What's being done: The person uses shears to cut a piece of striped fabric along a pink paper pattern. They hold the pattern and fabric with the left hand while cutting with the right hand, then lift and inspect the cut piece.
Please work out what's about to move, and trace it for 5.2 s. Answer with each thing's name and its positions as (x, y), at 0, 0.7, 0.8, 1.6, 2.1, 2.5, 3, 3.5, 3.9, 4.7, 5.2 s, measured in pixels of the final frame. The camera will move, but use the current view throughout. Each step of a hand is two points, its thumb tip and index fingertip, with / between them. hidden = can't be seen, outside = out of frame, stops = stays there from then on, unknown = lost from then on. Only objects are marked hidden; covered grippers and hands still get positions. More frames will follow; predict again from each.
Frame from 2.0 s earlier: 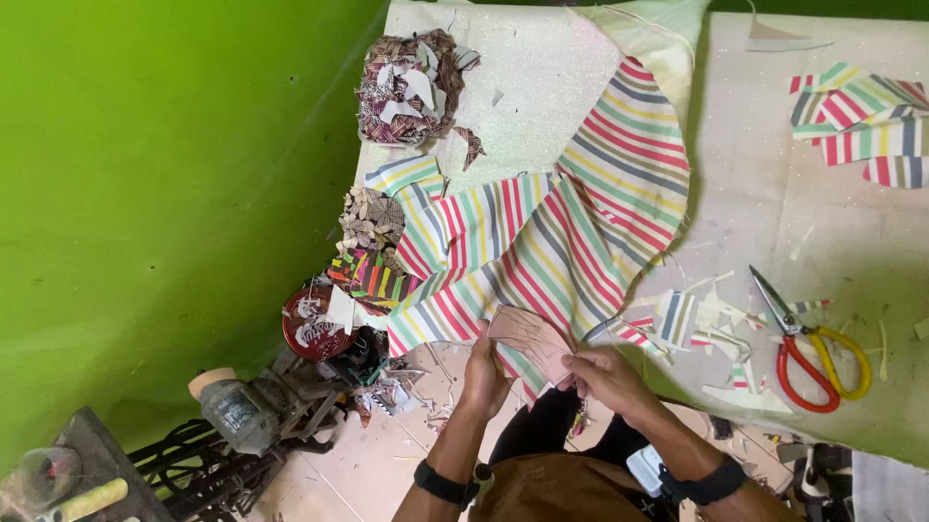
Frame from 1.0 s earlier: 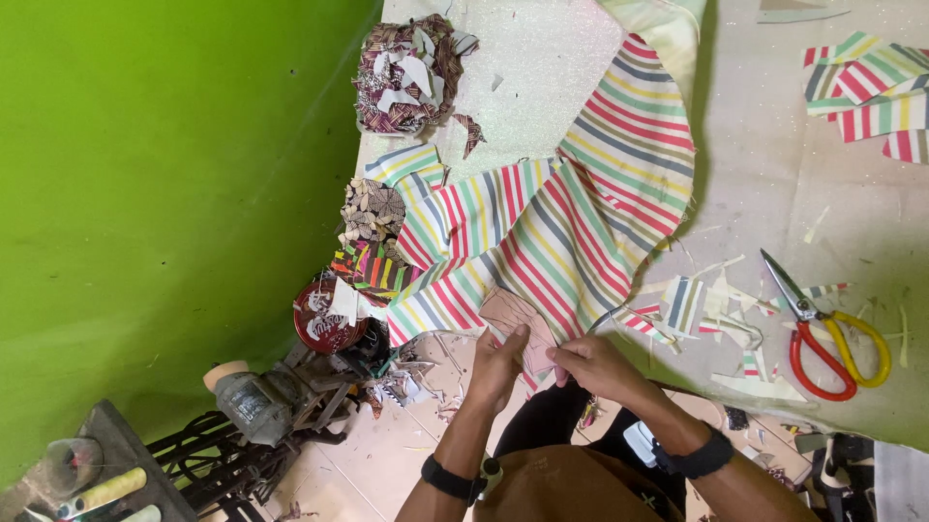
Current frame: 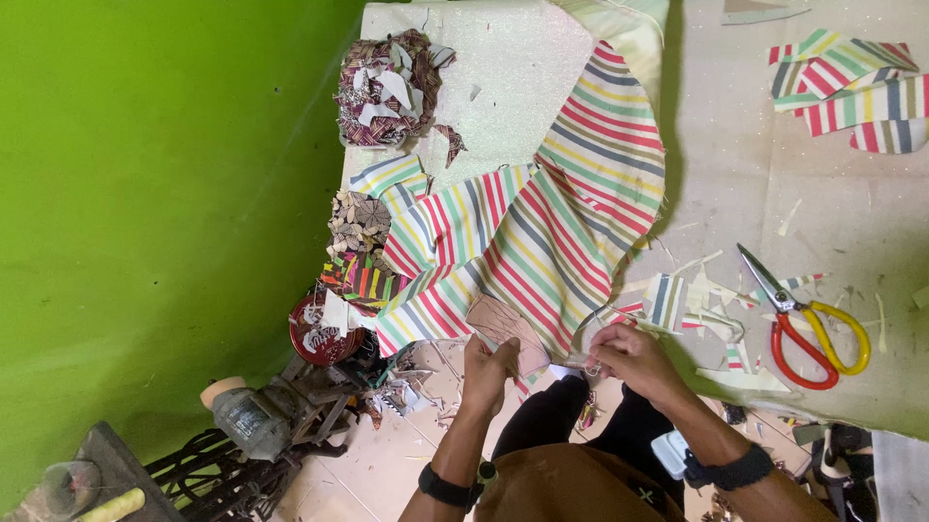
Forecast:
shears with red and yellow handles: (785, 304) (780, 305) (781, 305) (781, 359) (676, 423) (631, 419) (604, 405) (602, 406) (603, 405) (599, 396) (593, 396)
pink paper pattern: (508, 331) (506, 334) (508, 336) (523, 329) (522, 341) (512, 339) (517, 339) (521, 341) (519, 341) (527, 346) (525, 351)
left hand: (515, 339)/(511, 333) (510, 337)/(507, 344) (509, 338)/(507, 340) (542, 343)/(536, 331) (540, 352)/(537, 348) (532, 352)/(528, 343) (536, 352)/(533, 347) (541, 351)/(537, 347) (538, 352)/(533, 345) (543, 356)/(539, 352) (542, 362)/(536, 351)
right hand: (595, 350)/(594, 348) (797, 359)/(824, 344) (801, 359)/(830, 341) (797, 401)/(772, 356) (700, 460)/(670, 438) (665, 443)/(627, 434) (637, 443)/(606, 416) (630, 446)/(601, 416) (623, 447)/(609, 431) (617, 433)/(606, 423) (608, 416)/(600, 421)

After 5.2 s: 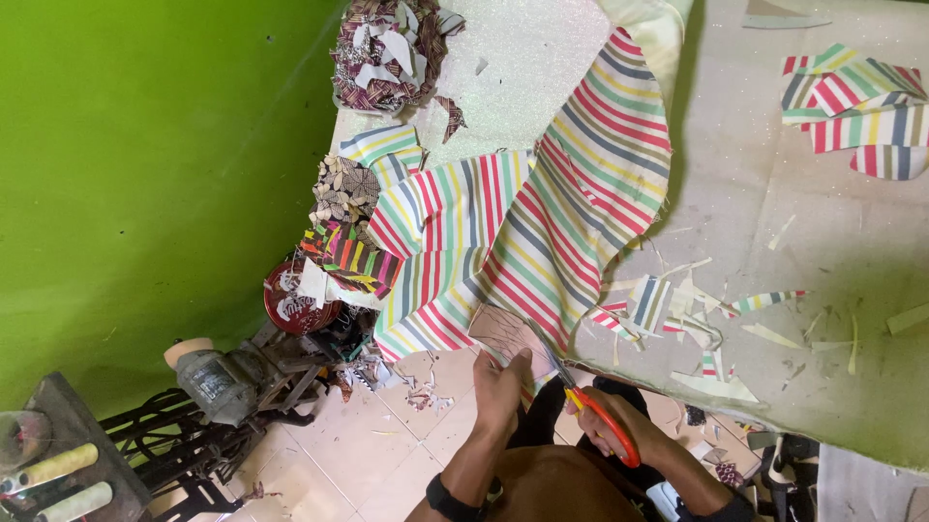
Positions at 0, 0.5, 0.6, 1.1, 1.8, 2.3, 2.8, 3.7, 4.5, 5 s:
shears with red and yellow handles: (572, 387) (571, 378) (572, 375) (577, 356) (580, 322) (572, 304) (596, 307) (581, 310) (658, 315) (627, 315)
pink paper pattern: (508, 336) (505, 332) (506, 331) (508, 330) (510, 319) (514, 313) (531, 323) (558, 334) (560, 331) (570, 335)
large striped fabric: (524, 219) (520, 214) (520, 214) (521, 208) (518, 196) (520, 189) (521, 197) (523, 203) (537, 192) (540, 189)
left hand: (524, 349)/(519, 338) (520, 346)/(512, 326) (520, 344)/(513, 326) (522, 343)/(517, 325) (526, 333)/(520, 313) (531, 326)/(524, 305) (545, 332)/(536, 312) (542, 328)/(538, 314) (541, 326)/(534, 312) (554, 327)/(549, 313)
right hand: (583, 407)/(573, 412) (575, 396)/(576, 407) (576, 393)/(576, 404) (588, 368)/(591, 379) (592, 342)/(596, 342) (587, 327)/(588, 320) (601, 344)/(602, 329) (591, 348)/(587, 323) (690, 335)/(671, 335) (649, 340)/(645, 334)

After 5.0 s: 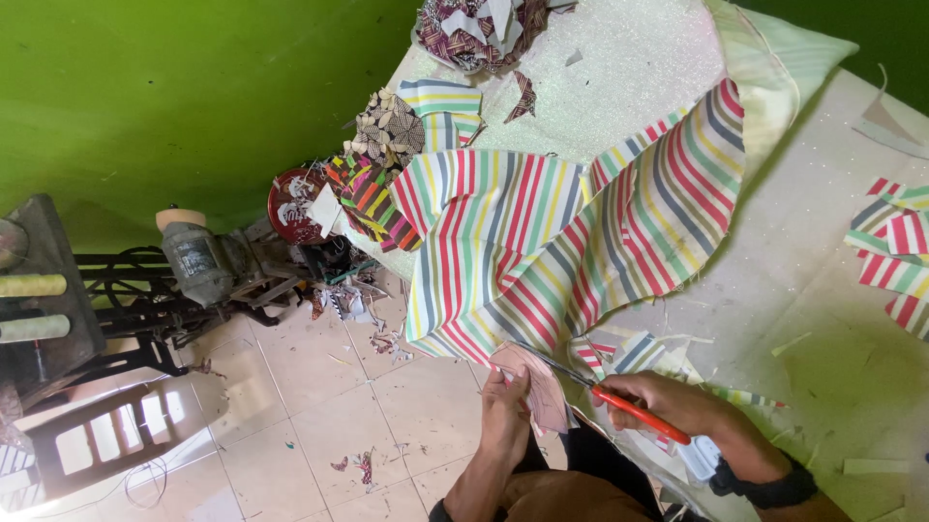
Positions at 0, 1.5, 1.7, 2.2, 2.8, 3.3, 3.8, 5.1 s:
shears with red and yellow handles: (595, 387) (580, 368) (574, 365) (567, 364) (637, 335) (598, 293) (553, 291) (543, 300)
pink paper pattern: (534, 383) (533, 390) (538, 390) (537, 390) (534, 388) (537, 381) (532, 375) (553, 370)
large striped fabric: (566, 232) (558, 241) (558, 237) (555, 238) (534, 241) (498, 244) (492, 244) (504, 232)
left hand: (522, 369)/(523, 353) (520, 375)/(522, 356) (523, 375)/(529, 359) (523, 376)/(527, 359) (522, 373)/(526, 358) (527, 369)/(528, 356) (523, 360)/(524, 348) (543, 358)/(547, 357)
right hand: (606, 422)/(604, 411) (595, 411)/(585, 372) (588, 412)/(588, 382) (583, 406)/(579, 376) (674, 358)/(665, 359) (638, 310)/(622, 294) (584, 302)/(579, 286) (575, 303)/(572, 287)

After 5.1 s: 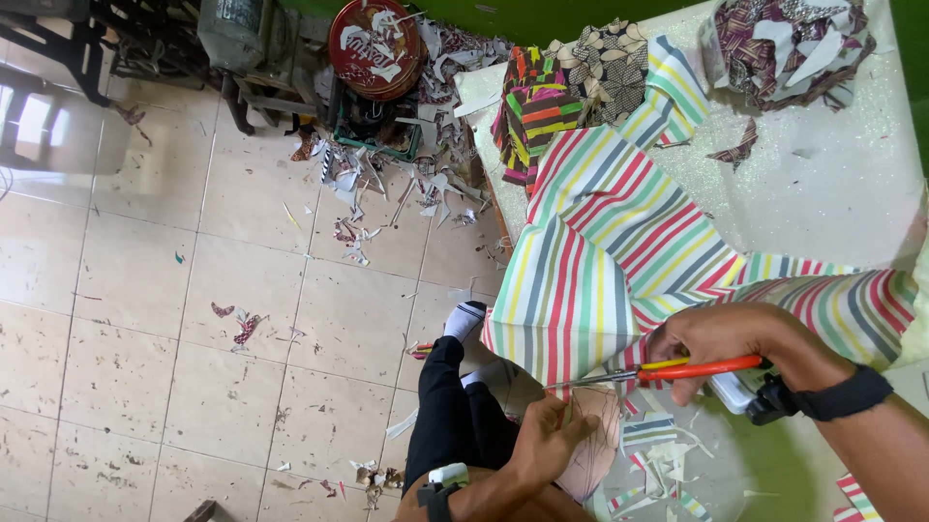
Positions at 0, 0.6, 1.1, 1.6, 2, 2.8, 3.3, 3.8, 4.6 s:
shears with red and yellow handles: (639, 374) (639, 381) (728, 457) (675, 516) (690, 511) outside outside outside outside
pink paper pattern: (595, 435) (598, 444) (601, 468) (633, 507) (638, 495) outside outside outside outside
large striped fabric: (643, 284) (657, 284) (674, 316) (668, 357) (647, 348) (672, 353) (664, 346) (667, 347) (659, 345)
left hand: (595, 420)/(593, 418) (604, 427)/(603, 421) (608, 453)/(611, 439) (640, 496)/(637, 466) (644, 486)/(645, 464) outside/(688, 504) (633, 511)/(635, 492) (633, 517)/(641, 500) outside/(635, 516)
right hand: (683, 409)/(671, 383) (678, 420)/(669, 388) outside/(724, 465) outside/(648, 515) outside/(665, 511) outside outside outside outside

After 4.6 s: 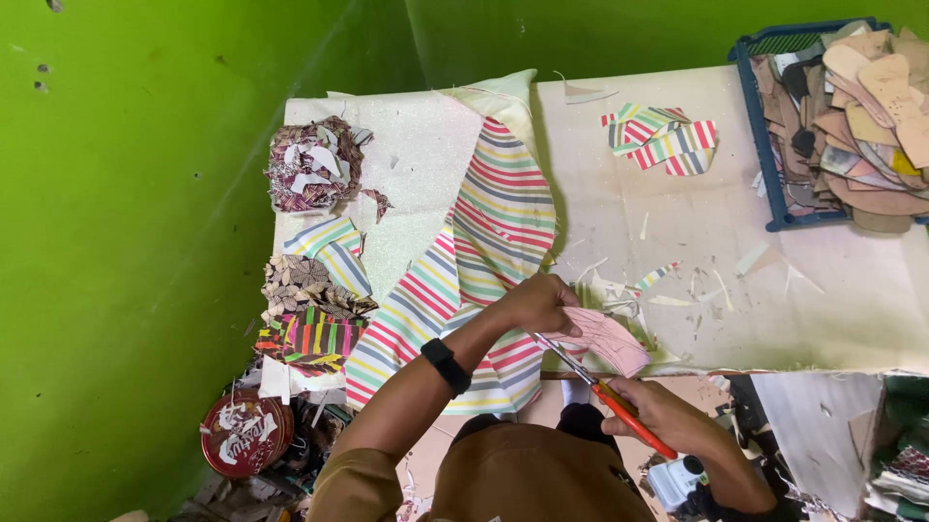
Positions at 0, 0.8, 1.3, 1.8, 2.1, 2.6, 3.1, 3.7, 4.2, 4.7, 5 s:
shears with red and yellow handles: (598, 387) (633, 422) (699, 326) (734, 296) (780, 280) (804, 254) (790, 248) (802, 252) (788, 252) (905, 239) (858, 256)
pink paper pattern: (601, 336) (602, 294) (586, 296) (656, 294) (699, 297) (728, 278) (729, 275) (721, 268) (714, 266) (777, 333) (768, 358)
small striped fabric piece: hidden (578, 318) (612, 303) (646, 272) (694, 268) (731, 251) (731, 247) (722, 244) (712, 242) (807, 316) (799, 347)
left hand: (576, 334)/(575, 321) (574, 305)/(571, 298) (596, 323)/(592, 289) (685, 309)/(670, 273) (717, 283)/(711, 265) (710, 233)/(716, 226) (724, 215)/(725, 210) (705, 209)/(699, 207) (697, 212)/(691, 213) (804, 293)/(780, 280) (837, 328)/(786, 305)
right hand: (601, 429)/(602, 401) (641, 458)/(645, 444) (674, 353)/(667, 344) (684, 327)/(696, 308) (736, 328)/(742, 307) (767, 303)/(774, 285) (757, 300)/(759, 283) (761, 300)/(760, 286) (751, 301)/(754, 289) (826, 284)/(846, 262) (798, 301)/(808, 284)

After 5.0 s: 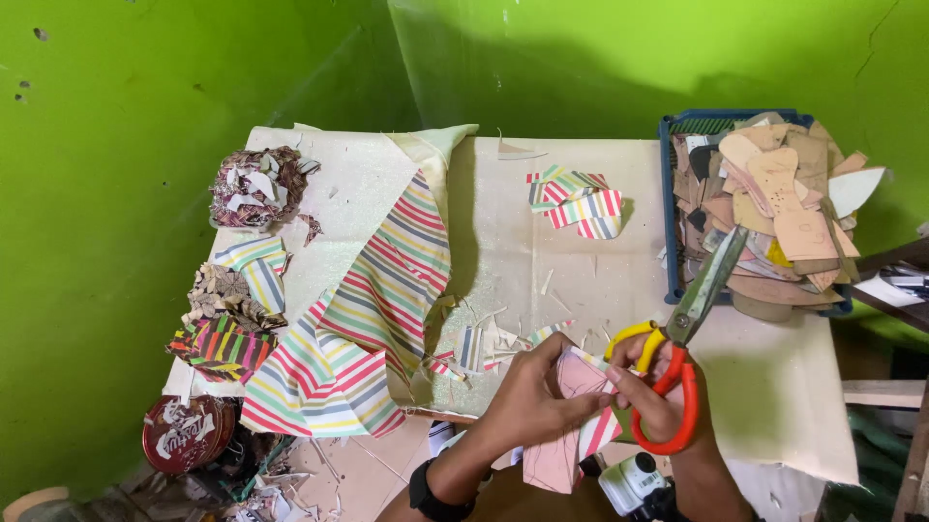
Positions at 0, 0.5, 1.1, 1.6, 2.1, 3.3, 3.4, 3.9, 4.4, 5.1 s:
shears with red and yellow handles: (674, 338) (669, 347) (664, 347) (641, 349) (721, 344) (720, 351) (721, 352) (715, 354) (709, 362) (698, 366)
pink paper pattern: (563, 423) (563, 426) (562, 431) (556, 431) (590, 352) (603, 353) (603, 351) (601, 355) (599, 360) (595, 365)
small striped fabric piece: (592, 418) (591, 425) (590, 430) (585, 428) (600, 382) (596, 374) (596, 373) (589, 378) (583, 383) (581, 389)
left hand: (605, 403)/(577, 374) (608, 412)/(582, 351) (607, 409)/(588, 363) (611, 407)/(592, 334) (553, 372)/(545, 340) (537, 360)/(549, 328) (533, 360)/(545, 329) (530, 367)/(545, 326) (528, 374)/(543, 336) (530, 373)/(546, 344)
right hand: (617, 373)/(629, 358) (616, 382)/(627, 371) (615, 383)/(623, 377) (602, 389)/(612, 373) (647, 354)/(668, 347) (646, 368)/(659, 354) (648, 365)/(661, 352) (642, 368)/(654, 357) (640, 374)/(651, 361) (633, 375)/(645, 373)

